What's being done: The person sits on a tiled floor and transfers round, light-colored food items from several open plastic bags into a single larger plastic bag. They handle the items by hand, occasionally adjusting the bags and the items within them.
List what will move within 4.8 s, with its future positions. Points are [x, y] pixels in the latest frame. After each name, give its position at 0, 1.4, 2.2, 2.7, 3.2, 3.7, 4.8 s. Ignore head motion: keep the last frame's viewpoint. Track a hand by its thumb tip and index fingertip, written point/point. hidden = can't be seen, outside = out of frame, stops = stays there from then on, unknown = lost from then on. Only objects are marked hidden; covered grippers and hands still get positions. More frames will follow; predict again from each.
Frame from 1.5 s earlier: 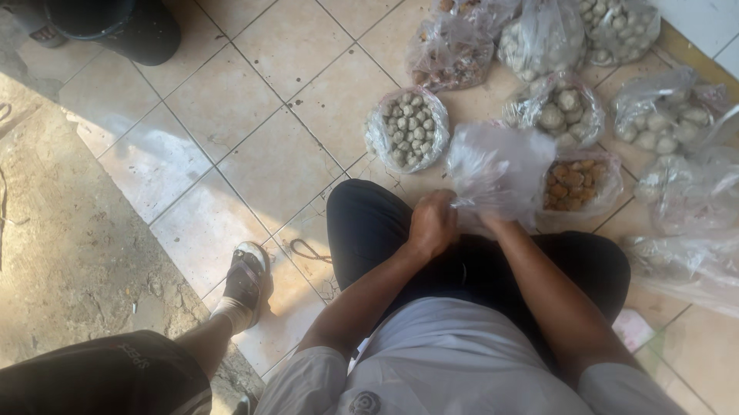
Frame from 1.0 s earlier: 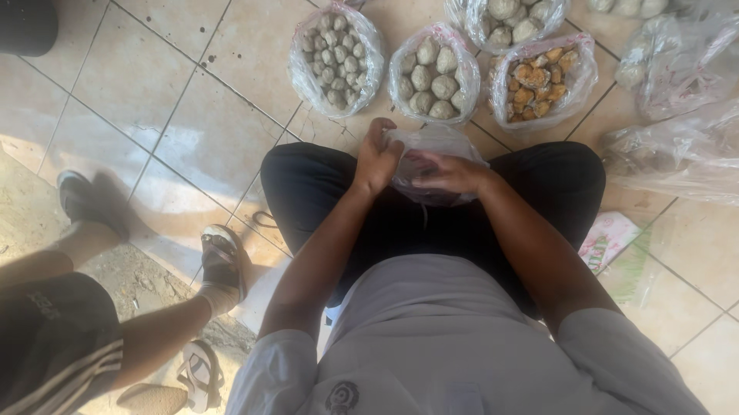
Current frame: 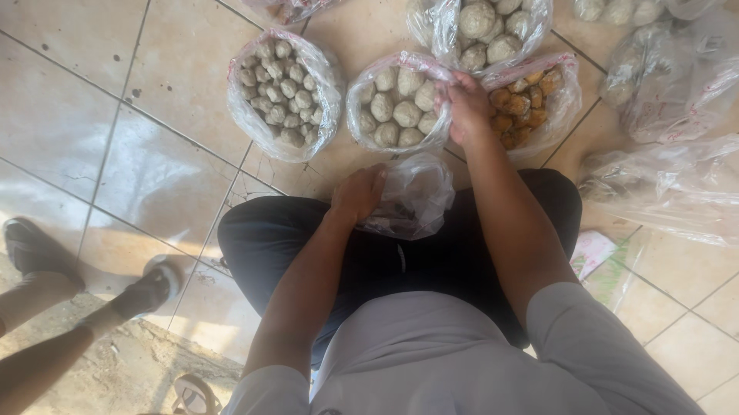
empty translucent plastic bag: [408, 196] [397, 200] [395, 209] [393, 204] [393, 192] [392, 183] [357, 195]
left hand: [383, 174]/[384, 168] [350, 183]/[357, 172] [369, 200]/[358, 177] [369, 193]/[365, 178] [371, 180]/[372, 171] [363, 172]/[352, 158] [319, 169]/[322, 137]
right hand: [448, 84]/[443, 74] [388, 208]/[388, 180] [619, 180]/[566, 167] [600, 140]/[542, 133] [589, 116]/[530, 110] [560, 133]/[527, 122] [321, 89]/[314, 67]

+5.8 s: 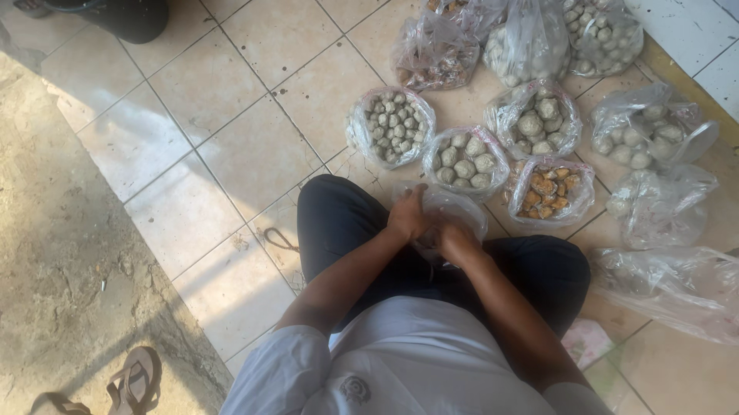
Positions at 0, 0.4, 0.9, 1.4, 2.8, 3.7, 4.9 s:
empty translucent plastic bag: [447, 221] [450, 235] [452, 241] [465, 249] [473, 231] [460, 242] [455, 255]
left hand: [440, 212]/[424, 189] [435, 224]/[420, 182] [436, 216]/[439, 202] [449, 232]/[451, 224] [449, 236]/[462, 210] [440, 228]/[426, 216] [446, 231]/[434, 220]
right hand: [434, 239]/[433, 233] [614, 239]/[589, 223] [616, 258]/[590, 237] [615, 255]/[584, 233] [493, 147]/[507, 131] [446, 249]/[461, 229] [628, 248]/[589, 230]

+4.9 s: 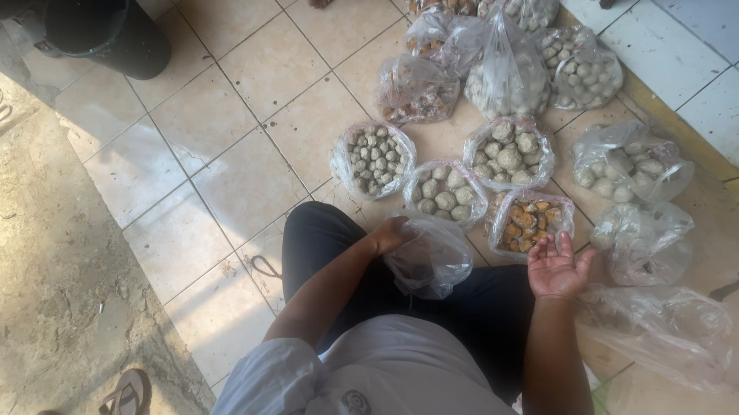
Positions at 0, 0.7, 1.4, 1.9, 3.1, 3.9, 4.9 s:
empty translucent plastic bag: [430, 254] [442, 256] [432, 253] [431, 249] [432, 230] [436, 232] [447, 232]
open bag of orange fried pieces: [530, 225] [541, 225] [547, 219] [552, 213] stops
left hand: [419, 230]/[411, 220] [428, 237]/[425, 231] [419, 226]/[414, 221] [419, 219]/[415, 216] [414, 203]/[409, 202] [415, 208]/[410, 207] [420, 217]/[418, 210]
right hand: [597, 246]/[562, 230] [570, 237]/[582, 244] [582, 224]/[602, 229] [468, 234]/[474, 228] [592, 220]/[569, 215] [599, 224]/[576, 219] [581, 240]/[579, 236]

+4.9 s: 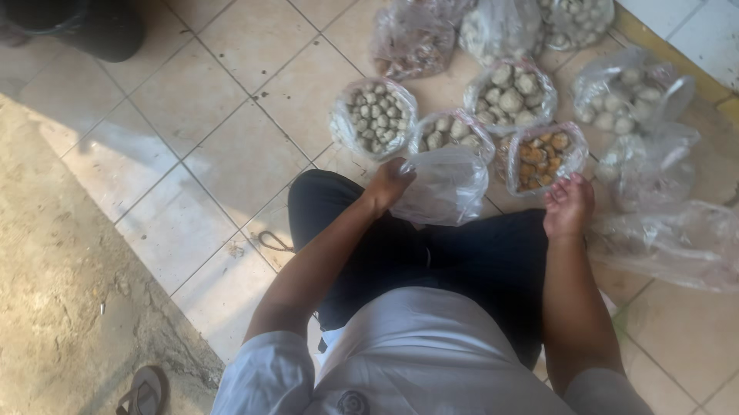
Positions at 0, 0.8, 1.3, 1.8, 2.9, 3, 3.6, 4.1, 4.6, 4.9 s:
empty translucent plastic bag: [442, 187] [432, 184] [428, 191] [433, 198] [433, 200] [432, 202] [435, 203] [435, 208] stops
left hand: [413, 175]/[411, 169] [397, 157]/[404, 165] [404, 166]/[410, 175] [408, 176]/[414, 183] [418, 179]/[415, 178] [417, 179]/[414, 179] [417, 181]/[416, 181] [420, 185]/[420, 183] [418, 185]/[420, 186] [423, 185]/[426, 186]
right hand: [577, 180]/[575, 177] [467, 191]/[477, 176] [458, 195]/[461, 184] [465, 196]/[474, 182] [434, 233]/[438, 218] [438, 226]/[443, 212] [470, 193]/[476, 182] [468, 196]/[474, 186] [530, 178]/[537, 174] [582, 176]/[597, 172]

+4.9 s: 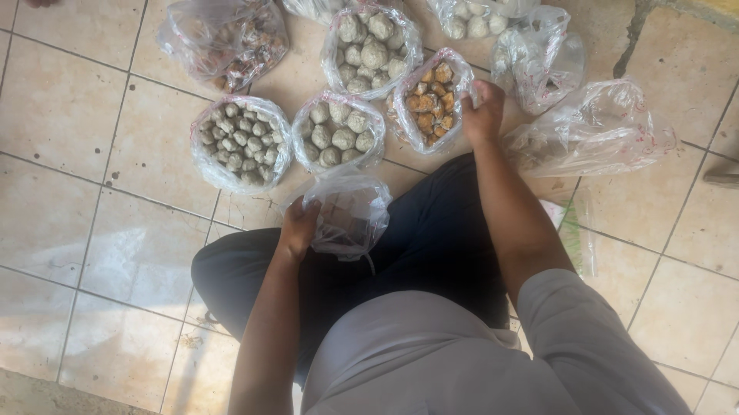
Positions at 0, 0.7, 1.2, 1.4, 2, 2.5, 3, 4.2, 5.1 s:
clear pink-printed bag with a few meatballs: [589, 131] [589, 131] [589, 131] [589, 131] [589, 131] [589, 131] [589, 131] [563, 179] [545, 161]
left hand: [318, 202]/[323, 198] [319, 203]/[319, 202] [316, 206]/[319, 207] [315, 206]/[316, 202] [309, 206]/[313, 198] [309, 209]/[313, 203] [311, 212]/[311, 209] [329, 210]/[304, 184] [533, 173]/[543, 122]
right hand: [462, 95]/[474, 84] [464, 91]/[463, 81] [494, 84]/[502, 77] [490, 100]/[496, 91] [467, 115]/[466, 110] [464, 117]/[464, 114] [463, 117]/[463, 113] [506, 216]/[507, 193] [546, 194]/[541, 179]

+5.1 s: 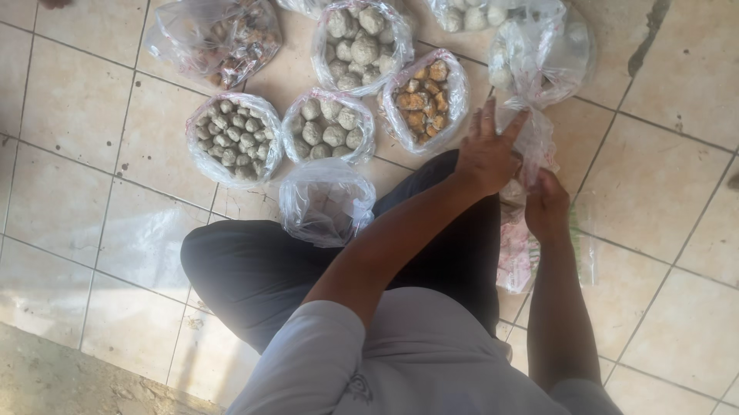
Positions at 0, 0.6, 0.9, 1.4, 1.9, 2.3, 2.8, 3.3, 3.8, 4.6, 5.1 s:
clear pink-printed bag with a few meatballs: [527, 150] [548, 148] [554, 139] [558, 168] [559, 173] [554, 155] [549, 157] [554, 146] [536, 153] [516, 153] [516, 153]
left hand: [518, 163]/[525, 107] [515, 130]/[519, 131] [513, 132]/[518, 139] [520, 135]/[531, 136] [541, 167]/[532, 156] [523, 165]/[524, 158] [493, 126]/[499, 127] [512, 137]/[513, 144] [503, 132]/[502, 124] [316, 209]/[260, 186] [313, 204]/[278, 183]
right hand: [536, 185]/[530, 168] [601, 176]/[629, 155] [543, 166]/[534, 146] [537, 206]/[562, 182] [550, 205]/[588, 205] [600, 158]/[598, 143] [603, 177]/[587, 162] [536, 164]/[544, 152] [572, 171]/[569, 152] [327, 215]/[320, 207] [402, 139]/[402, 125]

